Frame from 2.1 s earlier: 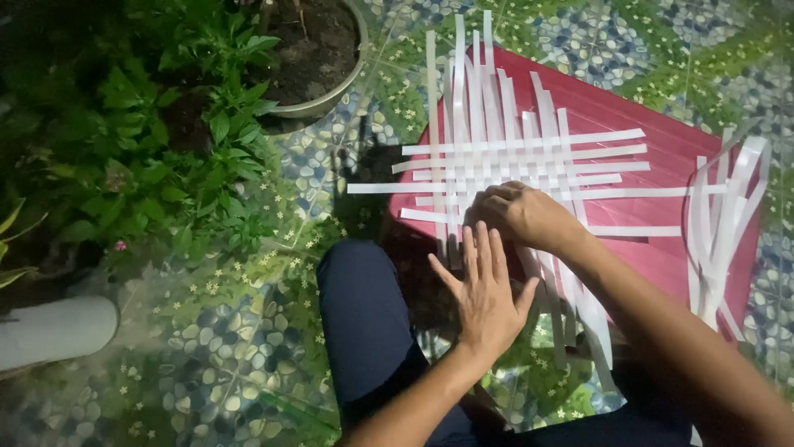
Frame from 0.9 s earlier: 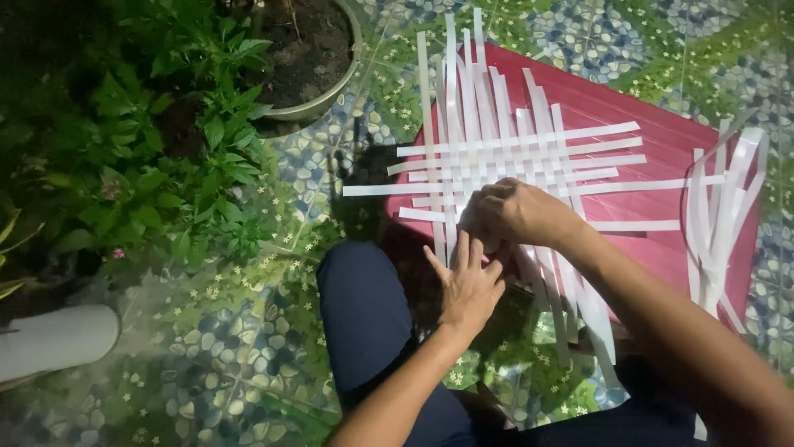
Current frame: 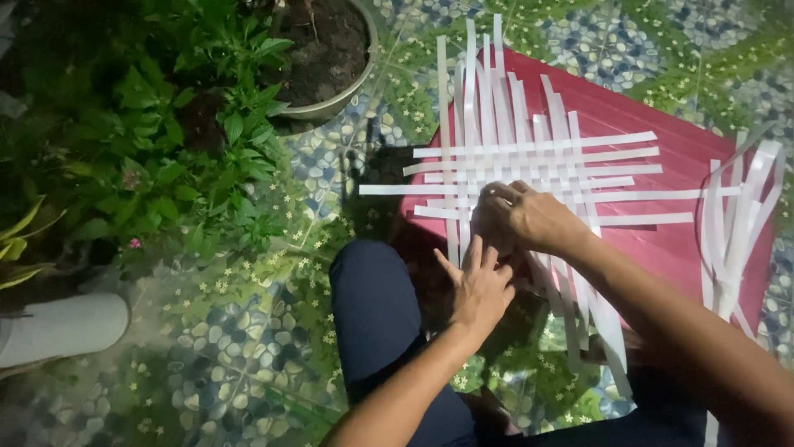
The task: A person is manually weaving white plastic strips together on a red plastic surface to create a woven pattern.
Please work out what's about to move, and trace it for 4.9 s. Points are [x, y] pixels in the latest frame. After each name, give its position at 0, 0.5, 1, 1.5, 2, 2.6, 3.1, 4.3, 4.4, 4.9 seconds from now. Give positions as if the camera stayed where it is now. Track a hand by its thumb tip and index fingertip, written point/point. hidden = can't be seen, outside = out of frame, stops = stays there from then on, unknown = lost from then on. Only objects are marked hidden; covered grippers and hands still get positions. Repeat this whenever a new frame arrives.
left hand: [511, 288]/[506, 280] [513, 283]/[506, 275] [537, 278]/[528, 254] [558, 269]/[555, 244] [558, 271]/[552, 255] [527, 203]/[491, 169] [484, 227]/[480, 217] [504, 217]/[495, 191] stops
right hand: [503, 217]/[495, 206] [500, 220]/[491, 205] [545, 225]/[536, 206] [552, 226]/[544, 208] [551, 210]/[546, 207] [531, 220]/[524, 213] [476, 172]/[461, 164] [455, 143]/[456, 127] [455, 141]/[451, 125] [459, 148]/[460, 136]

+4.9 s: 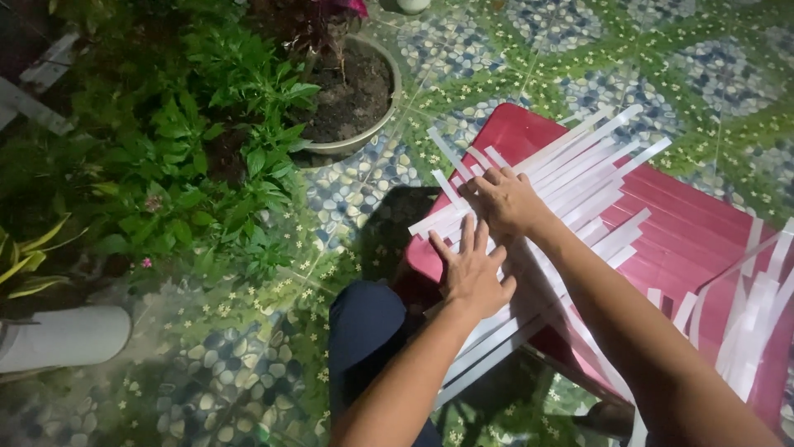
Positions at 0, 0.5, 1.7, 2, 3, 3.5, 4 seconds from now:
woven mat of white plastic strips: [519, 232] [520, 232] [533, 233] [536, 224] [558, 235] stops
left hand: [509, 276]/[503, 252] [518, 272]/[509, 245] [529, 272]/[521, 234] [544, 290]/[525, 254] [408, 313]/[382, 290] [466, 317]/[449, 270] [571, 219]/[589, 189]
right hand: [473, 202]/[475, 190] [468, 194]/[475, 192] [532, 251]/[532, 219] [537, 244]/[534, 214] [586, 315]/[612, 283] [612, 296]/[612, 279] [604, 291]/[603, 279]

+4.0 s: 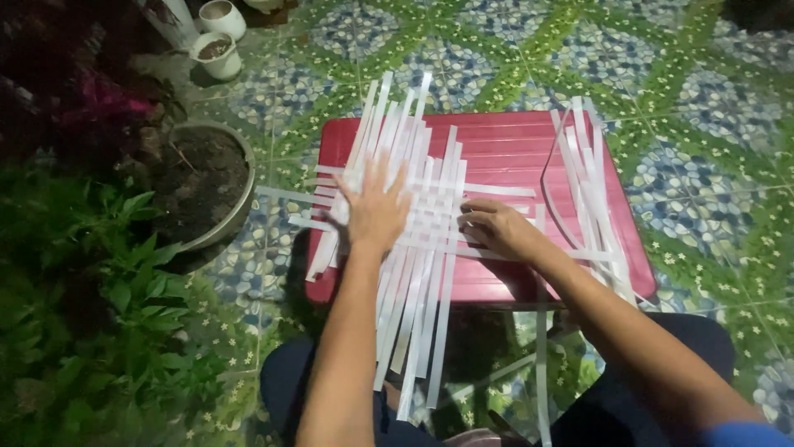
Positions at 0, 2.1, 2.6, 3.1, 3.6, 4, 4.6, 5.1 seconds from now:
single white plastic strip: [541, 323] [541, 323] [569, 366] [619, 370] [622, 259] outside stops
right hand: [470, 232]/[463, 224] [581, 321]/[617, 318] [551, 326]/[560, 329] [575, 321]/[566, 328] [574, 189]/[586, 155] [515, 240]/[524, 210] [495, 345]/[495, 321] [511, 335]/[508, 316]

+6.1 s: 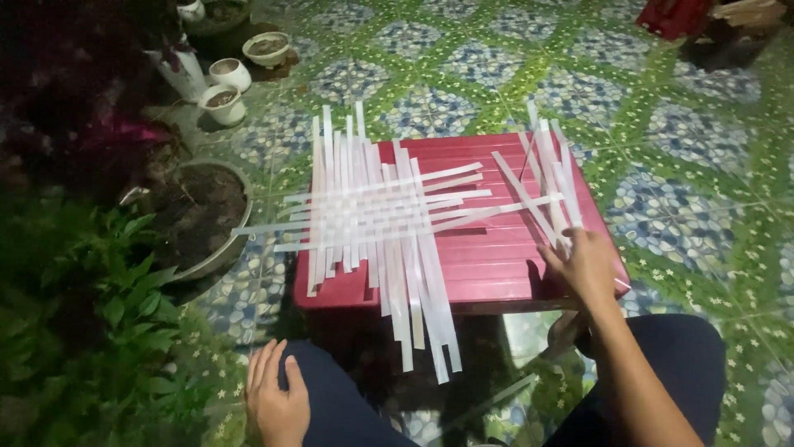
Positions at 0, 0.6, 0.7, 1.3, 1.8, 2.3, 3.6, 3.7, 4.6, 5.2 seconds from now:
single white plastic strip: [546, 231] [546, 231] [546, 231] [548, 209] [545, 210] [549, 214] [544, 231] [543, 248] [575, 278] [505, 301]
left hand: [288, 356]/[284, 344] [288, 354]/[285, 342] [286, 350]/[282, 342] [281, 356]/[276, 347] [281, 355]/[274, 345] [285, 353]/[280, 344] [340, 282]/[329, 257] [363, 246]/[358, 227] [437, 229]/[439, 218] [429, 227]/[427, 210]
right hand: [540, 247]/[565, 235] [533, 242]/[583, 218] [532, 235]/[578, 223] [532, 223]/[564, 185] [532, 223]/[553, 186] [550, 209]/[551, 208] [526, 219]/[522, 187] [508, 240]/[499, 220] [538, 260]/[535, 254] [497, 299]/[492, 280]

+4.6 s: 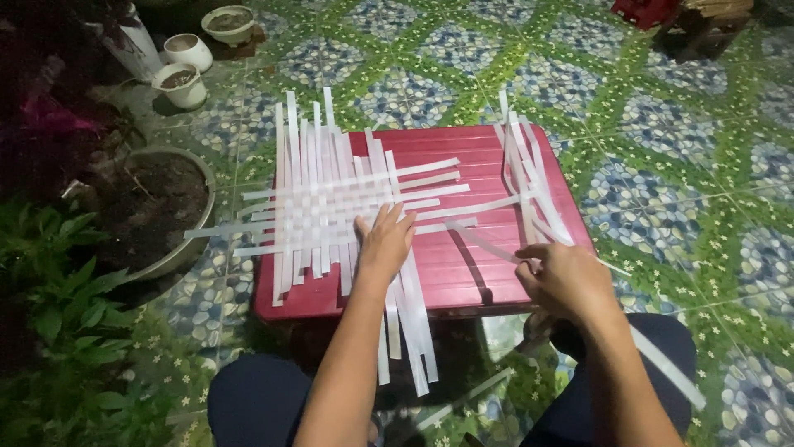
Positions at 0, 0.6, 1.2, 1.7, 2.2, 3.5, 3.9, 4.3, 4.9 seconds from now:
single white plastic strip: [558, 283] [484, 305] [479, 305] [478, 304] [476, 304] [454, 305] [447, 302] [444, 297] [443, 294]
left hand: [414, 228]/[416, 216] [405, 227]/[403, 208] [406, 224]/[401, 206] [407, 224]/[402, 205] [408, 224]/[403, 207] [412, 223]/[413, 206] stops
right hand: [521, 266]/[517, 258] [477, 305]/[472, 284] [474, 302]/[467, 287] [470, 297]/[467, 280] [468, 297]/[467, 283] [443, 292]/[445, 278] [448, 224]/[451, 209] [461, 189]/[461, 186] [430, 178]/[448, 165]

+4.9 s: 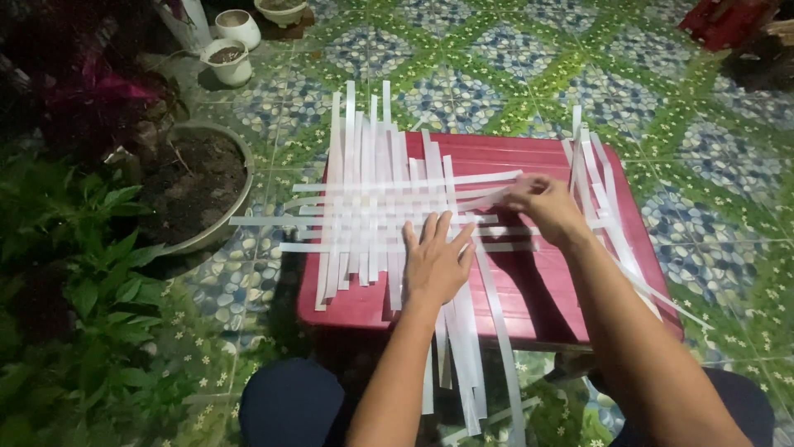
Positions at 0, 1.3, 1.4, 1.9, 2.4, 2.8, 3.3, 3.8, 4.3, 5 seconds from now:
single white plastic strip: [500, 323] [540, 299] [537, 298] [521, 310] [517, 312] [507, 317] [510, 313] [514, 311] [528, 309] [521, 293]
left hand: [473, 246]/[473, 227] [466, 247]/[461, 221] [466, 246]/[462, 222] [457, 250]/[461, 221] [465, 248]/[462, 219] [469, 245]/[462, 219] [469, 244]/[455, 219] stops
right hand: [498, 194]/[517, 181] [468, 219]/[471, 219] [474, 220]/[476, 219] [474, 225]/[473, 219] [476, 216]/[484, 210] [480, 210]/[488, 211] [472, 217]/[481, 209] [472, 225]/[467, 211] [476, 224]/[465, 208] [461, 193]/[453, 169]

